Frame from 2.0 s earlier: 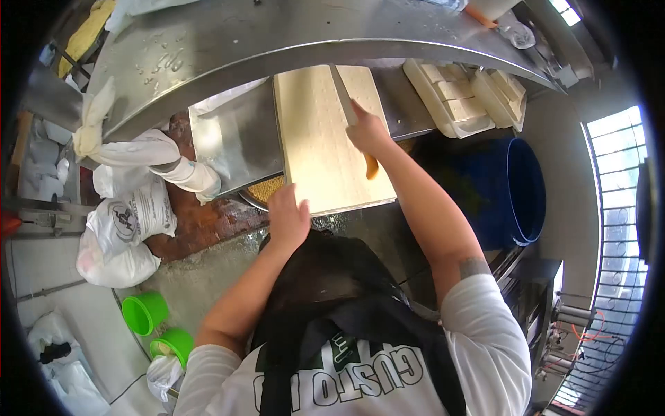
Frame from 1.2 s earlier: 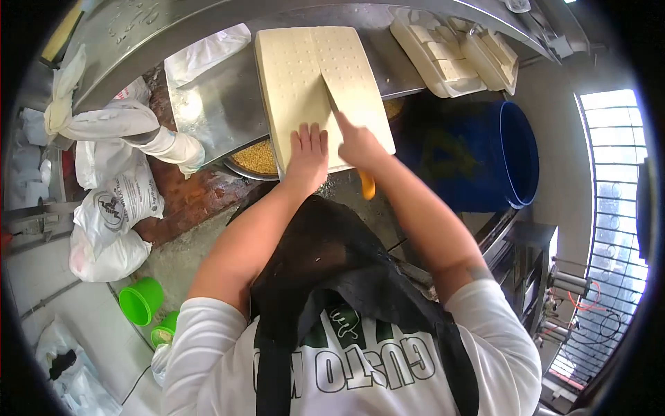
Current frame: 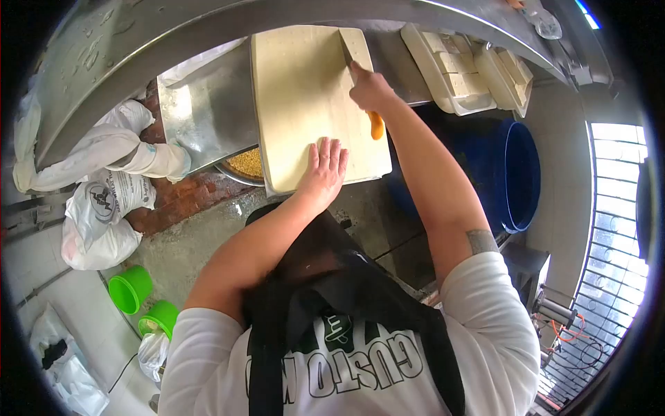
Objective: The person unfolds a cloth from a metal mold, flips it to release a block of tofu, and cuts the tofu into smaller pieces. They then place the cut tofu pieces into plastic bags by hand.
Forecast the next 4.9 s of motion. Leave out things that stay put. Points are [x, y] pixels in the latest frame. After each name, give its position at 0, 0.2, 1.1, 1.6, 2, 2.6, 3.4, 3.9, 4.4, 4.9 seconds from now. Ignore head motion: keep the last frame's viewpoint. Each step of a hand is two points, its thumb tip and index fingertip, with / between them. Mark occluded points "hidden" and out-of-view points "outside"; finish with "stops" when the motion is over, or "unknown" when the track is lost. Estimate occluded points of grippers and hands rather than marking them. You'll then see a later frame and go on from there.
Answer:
knife with orange handle: [357, 79] [367, 135] [309, 75] [311, 112] [346, 229] [399, 150] [378, 108] [357, 78] [356, 79] [352, 73]
large tofu slab: [317, 106] [314, 105] [323, 98] [322, 95] [326, 99] [322, 109] [344, 87] [337, 88] stops
flat metal plate: [272, 193] [272, 193] hidden hidden hidden [314, 207] hidden hidden hidden hidden
left hand: [337, 171]/[344, 148] [338, 168]/[341, 146] [305, 189]/[301, 141] [304, 185]/[300, 141] [305, 184]/[299, 140] [314, 172]/[311, 177] [343, 145]/[342, 113] [331, 135]/[337, 96] [323, 136]/[330, 95] [323, 122]/[327, 96]
right hand: [360, 87]/[354, 59] [372, 155]/[370, 120] [309, 81]/[308, 50] [315, 123]/[309, 89] [362, 274]/[359, 238] [377, 158]/[386, 151] [380, 132]/[387, 98] [359, 81]/[356, 53] [356, 80]/[352, 55] [351, 73]/[350, 50]

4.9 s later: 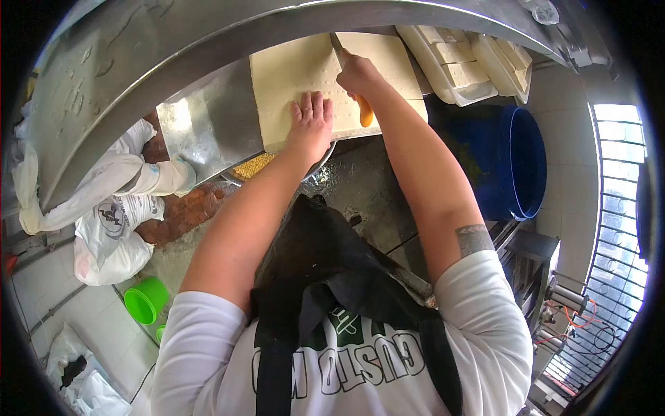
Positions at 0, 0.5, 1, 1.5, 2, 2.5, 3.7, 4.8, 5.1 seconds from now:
knife with orange handle: [349, 73] [347, 73] [359, 137] [397, 238] [439, 320] [449, 315] hidden hidden hidden
large tofu slab: [332, 87] [333, 86] [337, 87] [339, 82] [343, 81] [352, 88] [352, 88] [362, 87] [367, 83]
white plastic bag: [195, 69] [195, 69] [195, 69] [195, 69] [195, 69] hidden [224, 125] [234, 133] [233, 145]
left hand: [324, 124]/[326, 98] [325, 134]/[326, 98] [328, 137]/[328, 96] [328, 136]/[329, 95] [356, 119]/[341, 77] [268, 73]/[251, 88] [249, 152]/[223, 121] [315, 129]/[304, 130] [240, 114]/[240, 97]
right hand: [348, 74]/[344, 49] [347, 79]/[342, 59] [362, 155]/[362, 121] [401, 278]/[411, 249] [445, 304]/[453, 305] [466, 281]/[471, 285] [232, 126]/[238, 99] [402, 79]/[416, 68] [267, 121]/[253, 113]

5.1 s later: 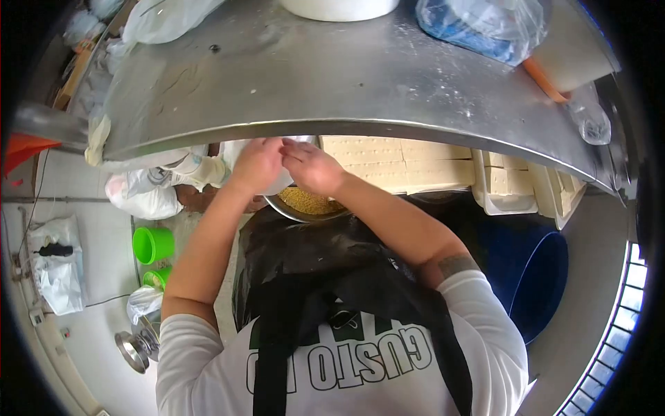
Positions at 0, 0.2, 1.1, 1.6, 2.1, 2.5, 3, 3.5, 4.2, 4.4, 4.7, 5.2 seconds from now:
white plastic bag: [265, 172] [265, 165] [293, 178] [269, 166] [272, 166] [284, 170] [270, 170] [257, 168] [248, 166] stops
cut tofu piece: hidden hidden hidden hidden hidden hidden hidden [343, 162] [369, 158] [363, 192] [317, 180] [267, 177]
left hand: [274, 152]/[280, 138] [233, 136]/[231, 125] [264, 145]/[257, 134] [241, 181]/[238, 173] [249, 170]/[243, 162] [283, 186]/[267, 151] [254, 170]/[247, 160] [257, 173]/[251, 158] [354, 155]/[344, 155] [355, 211]/[349, 189] [292, 218]/[287, 192] [228, 150]/[240, 146]
right hand: [293, 167]/[284, 156] [285, 160]/[283, 139] [400, 145]/[437, 167] [255, 166]/[243, 163] [290, 122]/[289, 119] [268, 126]/[266, 113] [262, 148]/[258, 140] [345, 155]/[346, 145] [378, 190]/[374, 192] [392, 176]/[376, 173] [346, 161]/[341, 139] [259, 153]/[254, 145]

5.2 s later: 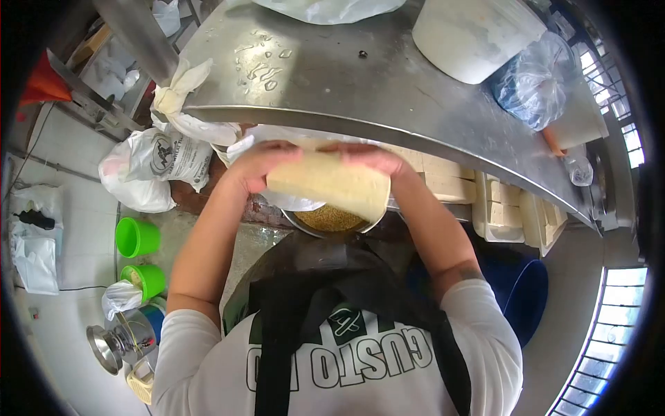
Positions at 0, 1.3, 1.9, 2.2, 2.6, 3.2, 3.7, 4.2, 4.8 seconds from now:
white plastic bag: [275, 161] [304, 182] [309, 185] [322, 182] [349, 181] [345, 179] [322, 180] stops
cut tofu piece: [328, 183] [331, 173] [316, 167] [322, 177] [322, 177] [322, 177] [322, 177] [322, 177] hidden
cut tofu piece: [451, 187] [451, 187] [451, 187] [451, 187] [433, 197] [443, 193] [402, 190] [366, 168] [321, 174]
left hand: [296, 149]/[302, 149] [305, 178]/[309, 151] [284, 165]/[294, 133] [309, 199]/[314, 169] [397, 207]/[397, 189] [363, 197]/[356, 186] [410, 187]/[411, 160] [341, 140]/[335, 119] [292, 173]/[282, 171]
right hand: [342, 158]/[321, 151] [350, 171]/[349, 141] [339, 157]/[342, 137] [403, 182]/[414, 168] [458, 188]/[460, 189] [465, 185]/[471, 186] [414, 165]/[418, 134] [395, 192]/[392, 163] [349, 166]/[359, 159]

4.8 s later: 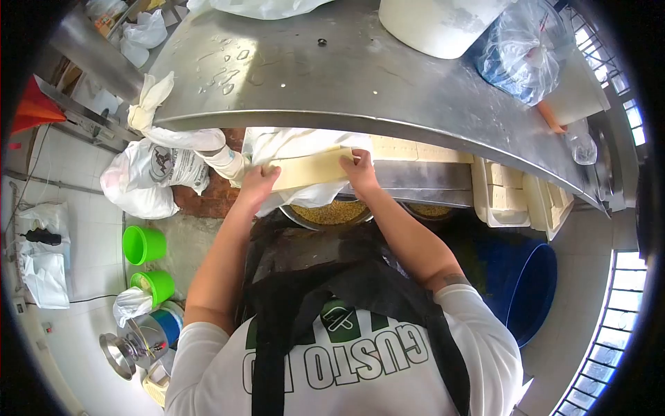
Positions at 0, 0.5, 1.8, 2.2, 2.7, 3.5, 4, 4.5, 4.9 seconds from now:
white plastic bag: [303, 172] [303, 172] [303, 172] [303, 172] [303, 172] [303, 172] [318, 168] [308, 171] [308, 171]
cut tofu piece: [395, 149] [395, 149] [404, 161] [396, 167] [393, 191] [309, 157] [306, 169] stops
cut tofu piece: [444, 154] [444, 154] [444, 154] [444, 154] [444, 154] [444, 154] [435, 171] [434, 175] [453, 173]
left hand: [280, 169]/[271, 169] [275, 179]/[273, 154] [384, 155]/[366, 160] [378, 153]/[368, 154] [375, 198]/[365, 181] [277, 143]/[257, 113] [326, 200]/[318, 181] [323, 221]/[313, 205] [342, 207]/[336, 192]
right hand: [338, 158]/[349, 150] [328, 179]/[343, 152] [410, 198]/[425, 182] [410, 204]/[425, 187] [416, 177]/[406, 172] [343, 144]/[348, 127] [459, 161]/[473, 162] [450, 170]/[466, 174] [465, 168]/[481, 154]

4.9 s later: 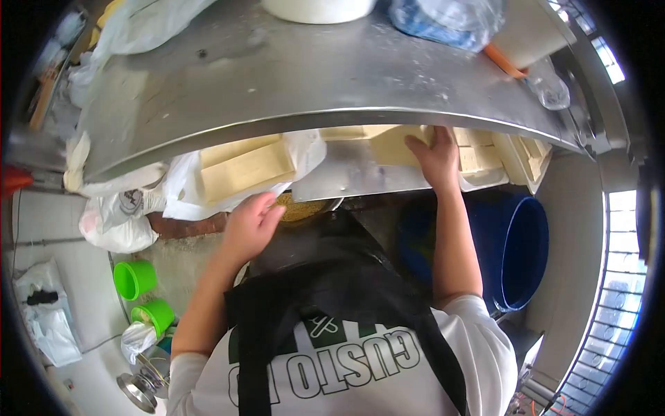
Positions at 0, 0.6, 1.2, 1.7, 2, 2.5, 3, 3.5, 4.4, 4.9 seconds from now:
cut tofu piece: [400, 146] [251, 155] [241, 156] [249, 156] [249, 156] [249, 156] [249, 156] hidden hidden hidden
cut tofu piece: [343, 133] [343, 133] [343, 133] [356, 136] [349, 139] [343, 134] [345, 173] [231, 151] [237, 162] [237, 162]
left hand: [280, 209]/[273, 194] [209, 149]/[200, 139] [206, 132]/[199, 123] [342, 135]/[314, 122] [325, 120]/[308, 119] [312, 117]/[303, 127] [344, 189]/[330, 178] [206, 126]/[201, 118] [261, 234]/[247, 206] [245, 247]/[233, 231]
right hand: [412, 137]/[429, 118] [275, 135]/[279, 110] [271, 126]/[269, 113] [357, 192]/[374, 164] [367, 195]/[381, 166] [369, 195]/[382, 165] [356, 153]/[350, 152] [277, 106]/[278, 94] [363, 98]/[366, 90] [358, 96]/[364, 89]

